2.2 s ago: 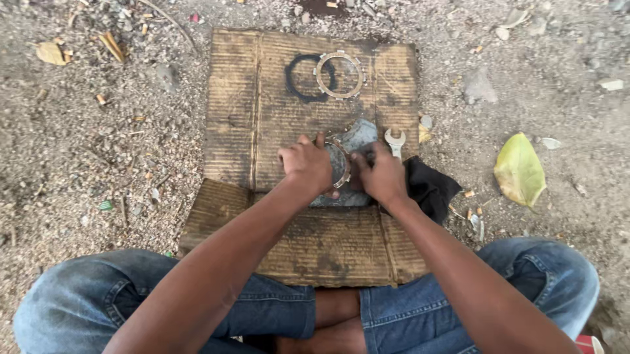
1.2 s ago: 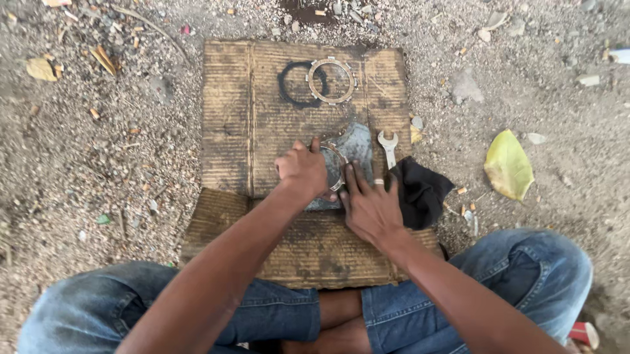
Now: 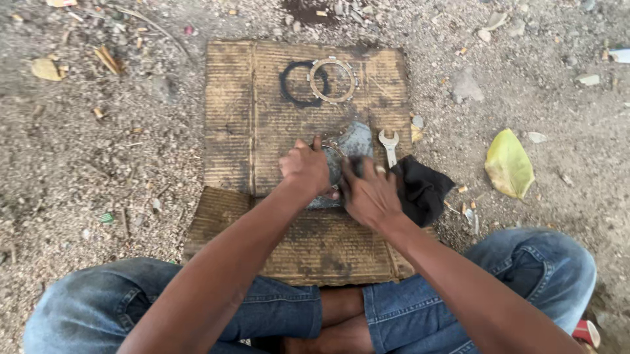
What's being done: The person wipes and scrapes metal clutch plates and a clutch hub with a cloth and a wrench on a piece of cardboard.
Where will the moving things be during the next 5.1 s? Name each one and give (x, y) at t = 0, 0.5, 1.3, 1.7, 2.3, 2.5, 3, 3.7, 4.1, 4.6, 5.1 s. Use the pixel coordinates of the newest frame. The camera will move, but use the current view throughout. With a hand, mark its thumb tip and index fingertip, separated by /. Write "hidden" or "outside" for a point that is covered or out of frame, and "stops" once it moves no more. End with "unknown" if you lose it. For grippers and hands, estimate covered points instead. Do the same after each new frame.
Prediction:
metal clutch plate ring: (323, 167) (324, 169) (329, 157) (327, 144) (309, 131) (318, 130) (329, 139) (349, 153) (350, 156) (350, 159) (365, 159)
small dark piece of sandpaper: (354, 167) (356, 169) (361, 136) (358, 142) (327, 157) (325, 159) (330, 163) (341, 169) (340, 170) (340, 185) (340, 183)
left hand: (336, 199)/(313, 136) (337, 200)/(313, 135) (278, 106)/(318, 109) (306, 125)/(344, 115) (272, 113)/(325, 98) (273, 111)/(338, 104) (306, 116)/(350, 114) (340, 127)/(365, 131) (337, 131)/(357, 142) (333, 133)/(355, 148) (326, 123)/(364, 126)
right hand: (339, 187)/(341, 155) (351, 188)/(343, 163) (356, 149)/(353, 143) (346, 150)/(344, 143) (330, 166)/(325, 152) (332, 164)/(324, 150) (326, 168)/(324, 157) (327, 175)/(333, 171) (328, 174)/(333, 166) (320, 172)/(329, 164) (327, 165)/(334, 165)

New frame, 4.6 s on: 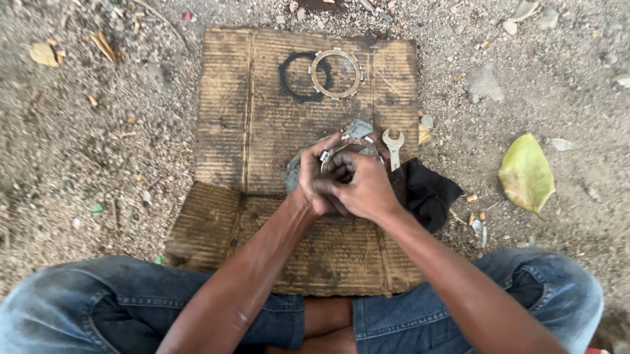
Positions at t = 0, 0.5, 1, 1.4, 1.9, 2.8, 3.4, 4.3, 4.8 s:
metal clutch plate ring: (350, 165) (365, 167) (355, 169) (353, 168) (354, 169) (324, 146) (327, 147) (323, 145) (320, 146)
small dark piece of sandpaper: (337, 193) (337, 190) (352, 197) (349, 199) (346, 196) (331, 175) (326, 173) (329, 172) (337, 173)
left hand: (334, 136)/(357, 153) (324, 126)/(366, 131) (348, 134)/(372, 163) (339, 127)/(368, 152) (340, 132)/(362, 153) (295, 119)/(335, 118) (310, 132)/(333, 106) (305, 138)/(328, 109) (318, 141)/(323, 107)
right hand: (316, 178)/(327, 169) (324, 171)/(332, 171) (333, 174)/(333, 171) (327, 187)/(330, 174) (328, 194)/(334, 177) (334, 178)/(324, 169) (326, 175)/(323, 163) (323, 170)/(321, 161) (330, 170)/(328, 162)

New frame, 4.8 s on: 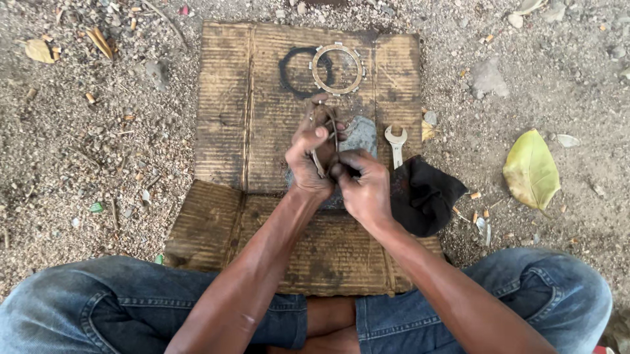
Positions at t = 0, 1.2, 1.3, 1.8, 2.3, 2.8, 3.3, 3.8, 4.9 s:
small dark piece of sandpaper: (340, 168) (334, 170) (342, 168) (342, 164) (333, 172) (331, 171) (328, 175) (334, 174) (344, 167)
left hand: (319, 136)/(324, 101) (316, 137)/(323, 108) (320, 136)/(329, 114) (329, 143)/(331, 105) (314, 133)/(325, 103) (306, 137)/(330, 114) (314, 138)/(334, 115) (322, 139)/(344, 118) (308, 131)/(331, 101)
right hand: (333, 165)/(330, 156) (329, 166)/(326, 160) (334, 165)/(330, 158) (334, 162)/(331, 154) (330, 170)/(326, 164) (324, 168)/(321, 162) (325, 171)/(321, 163) (331, 174)/(328, 164) (349, 173)/(331, 163)

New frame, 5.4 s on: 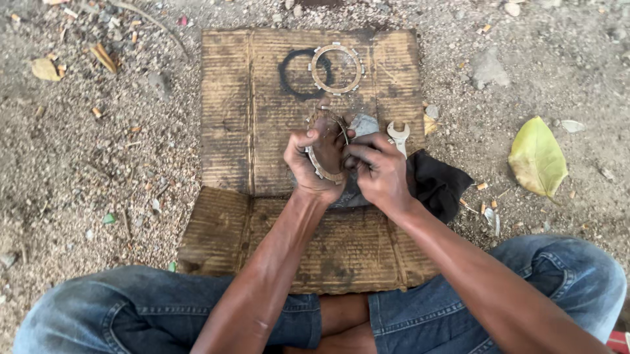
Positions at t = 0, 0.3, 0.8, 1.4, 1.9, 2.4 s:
small dark piece of sandpaper: (351, 161) (345, 164) (340, 168) (344, 168) (350, 164) (350, 162)
left hand: (309, 132)/(334, 97) (301, 126)/(329, 105) (301, 127)/(327, 105) (297, 124)/(329, 103) (300, 123)/(335, 113) (300, 122)/(340, 113)

